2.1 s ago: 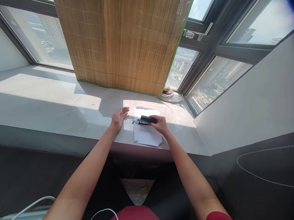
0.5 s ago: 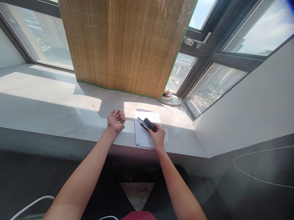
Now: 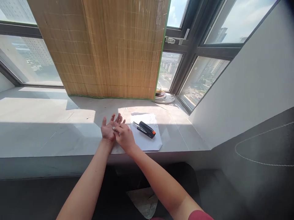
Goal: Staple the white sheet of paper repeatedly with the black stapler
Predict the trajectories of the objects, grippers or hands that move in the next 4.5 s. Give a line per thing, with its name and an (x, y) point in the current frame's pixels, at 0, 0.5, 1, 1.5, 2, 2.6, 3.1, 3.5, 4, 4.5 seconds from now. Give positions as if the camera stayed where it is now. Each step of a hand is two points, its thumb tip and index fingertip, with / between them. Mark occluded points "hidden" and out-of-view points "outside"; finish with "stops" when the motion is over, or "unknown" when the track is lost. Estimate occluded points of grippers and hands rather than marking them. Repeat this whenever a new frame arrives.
black stapler: (146, 130) (146, 130) (146, 130) (146, 130) (146, 130) (147, 126) (150, 118) stops
small strip of staples: (114, 128) (151, 115) (164, 111) stops
small strip of staples: hidden hidden hidden hidden (130, 112) (134, 113) (137, 114) (140, 116) (141, 118) (142, 118)
left hand: (104, 116)/(113, 116) (105, 115)/(110, 118) (113, 116)/(112, 122) (127, 112)/(128, 109) (129, 111)/(129, 109) (136, 109)/(139, 107) (139, 112)/(143, 110) (142, 117)/(143, 115) (144, 120)/(144, 119) (143, 120)/(143, 119)
right hand: (115, 132)/(113, 132) (151, 118)/(149, 115) (163, 112)/(164, 109) (165, 109)/(166, 112) (159, 110)/(161, 114) (148, 125)/(143, 117) (151, 119)/(146, 115) stops

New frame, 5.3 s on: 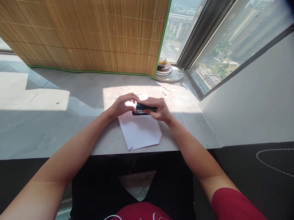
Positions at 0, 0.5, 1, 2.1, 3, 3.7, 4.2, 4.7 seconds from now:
black stapler: (145, 109) (151, 103) (163, 104) (168, 94) (162, 116) (144, 115) (108, 111) (134, 114)
white sheet of paper: (139, 123) (139, 123) (133, 118) (135, 119) (159, 123) (141, 121) (106, 119) (135, 121)
left hand: (140, 110)/(139, 105) (131, 99)/(131, 97) (124, 94)/(123, 95) (124, 98)/(125, 96) (116, 85)/(117, 90) (34, 77)/(68, 89) (25, 80)/(58, 89) (45, 78)/(74, 92)
right hand: (144, 110)/(135, 104) (151, 103)/(145, 96) (161, 104)/(157, 98) (165, 95)/(164, 86) (159, 113)/(159, 106) (131, 100)/(137, 91) (99, 96)/(104, 85) (125, 106)/(119, 102)

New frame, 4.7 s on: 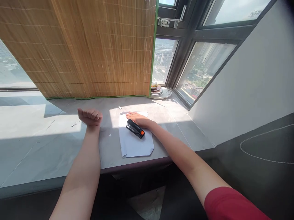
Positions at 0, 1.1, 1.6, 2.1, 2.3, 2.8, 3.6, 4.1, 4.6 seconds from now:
black stapler: (136, 128) (136, 128) (138, 128) (139, 128) (139, 127) (141, 128) (145, 129) (143, 129) (142, 130)
left hand: (76, 106)/(91, 114) (130, 119)/(132, 118) (131, 124)/(135, 120) (140, 134)/(138, 127) (139, 133)/(137, 125) (137, 135)/(140, 129) (124, 121)/(126, 120) (112, 127)/(118, 120) (107, 134)/(114, 124)
right hand: (130, 121)/(125, 119) (155, 111)/(162, 115) (151, 115)/(153, 119) (145, 128)/(145, 121) (145, 132)/(143, 128) (149, 128)/(144, 124) (157, 123)/(164, 129) (146, 129)/(145, 122) (142, 134)/(140, 128)

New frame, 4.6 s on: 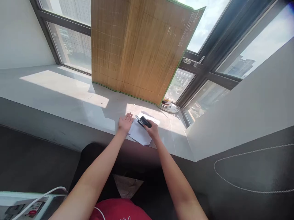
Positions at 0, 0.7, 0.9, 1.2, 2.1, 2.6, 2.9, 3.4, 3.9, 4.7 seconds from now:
black stapler: (145, 122) (137, 123) (147, 123) stops
small strip of staples: hidden (125, 122) (126, 123) (129, 122) (142, 117) (155, 114) (160, 113) stops
left hand: (121, 116)/(128, 112) (120, 117)/(127, 111) (121, 118)/(125, 114) (121, 117)/(124, 117) (133, 107)/(138, 108) (127, 119)/(126, 116) (126, 118)/(125, 116) (128, 109)/(131, 109) (133, 107)/(135, 108) (139, 103)/(140, 105)
right hand: (144, 125)/(144, 121) (140, 125)/(137, 121) (145, 125)/(146, 121) (144, 126)/(145, 123) (143, 117)/(143, 116) (161, 113)/(160, 114) (160, 115)/(160, 115) (159, 120)/(157, 119) (159, 119)/(158, 120) (145, 126)/(144, 122)

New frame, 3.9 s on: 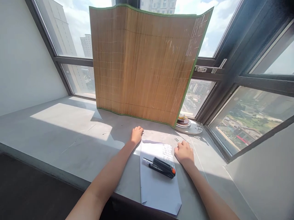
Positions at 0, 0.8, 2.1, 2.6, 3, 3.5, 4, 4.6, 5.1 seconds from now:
black stapler: (162, 167) (161, 164) (167, 147) (167, 147) (170, 145) (164, 149) (178, 144) (177, 149) (173, 150)
white sheet of paper: (159, 176) (159, 176) (159, 176) (159, 176) (159, 176) (159, 176) (154, 168) (155, 163) (157, 165)
small strip of staples: (144, 130) (146, 131) (161, 143) (161, 143) (160, 143) hidden hidden hidden hidden
left hand: (141, 133)/(144, 134) (148, 129)/(150, 130) (160, 145)/(160, 148) (160, 146)/(160, 148) (159, 144)/(159, 146) (160, 147)/(160, 143) (153, 137)/(151, 140) (154, 138)/(154, 138) (160, 160)/(170, 157)
right hand: (179, 148)/(178, 150) (161, 170)/(158, 163) (168, 148)/(164, 142) (169, 148)/(164, 143) (171, 146)/(167, 141) (166, 148)/(160, 144) (178, 144)/(174, 140) (175, 149)/(170, 145) (174, 149)/(166, 144)

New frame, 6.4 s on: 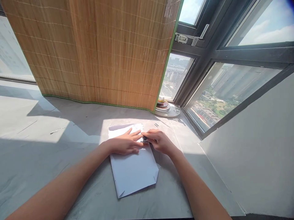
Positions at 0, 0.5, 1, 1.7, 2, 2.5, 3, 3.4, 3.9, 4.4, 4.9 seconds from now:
black stapler: (148, 139) (148, 140) (145, 140) (156, 133) (148, 130) (143, 148) (162, 156) (148, 151) (109, 147) (138, 152) (138, 153)
white sheet of paper: (133, 159) (133, 159) (133, 159) (133, 159) (133, 159) (145, 169) (163, 172) (147, 166) (105, 164) (135, 168) (136, 170)
left hand: (138, 153)/(145, 150) (138, 154)/(147, 149) (138, 153)/(145, 151) (138, 153)/(147, 145) (126, 123)/(126, 131) (111, 113)/(105, 124) (107, 111)/(102, 123) (92, 107)/(94, 122) (71, 107)/(78, 122) (127, 125)/(114, 130) (133, 134)/(120, 135)
right hand: (149, 138)/(140, 137) (149, 139)/(140, 136) (148, 141)/(142, 142) (158, 135)/(152, 127) (148, 133)/(146, 125) (146, 153)/(145, 149) (155, 136)/(153, 130) (136, 134)/(139, 123) (100, 131)/(104, 118) (129, 134)/(132, 122) (132, 146)/(135, 141)

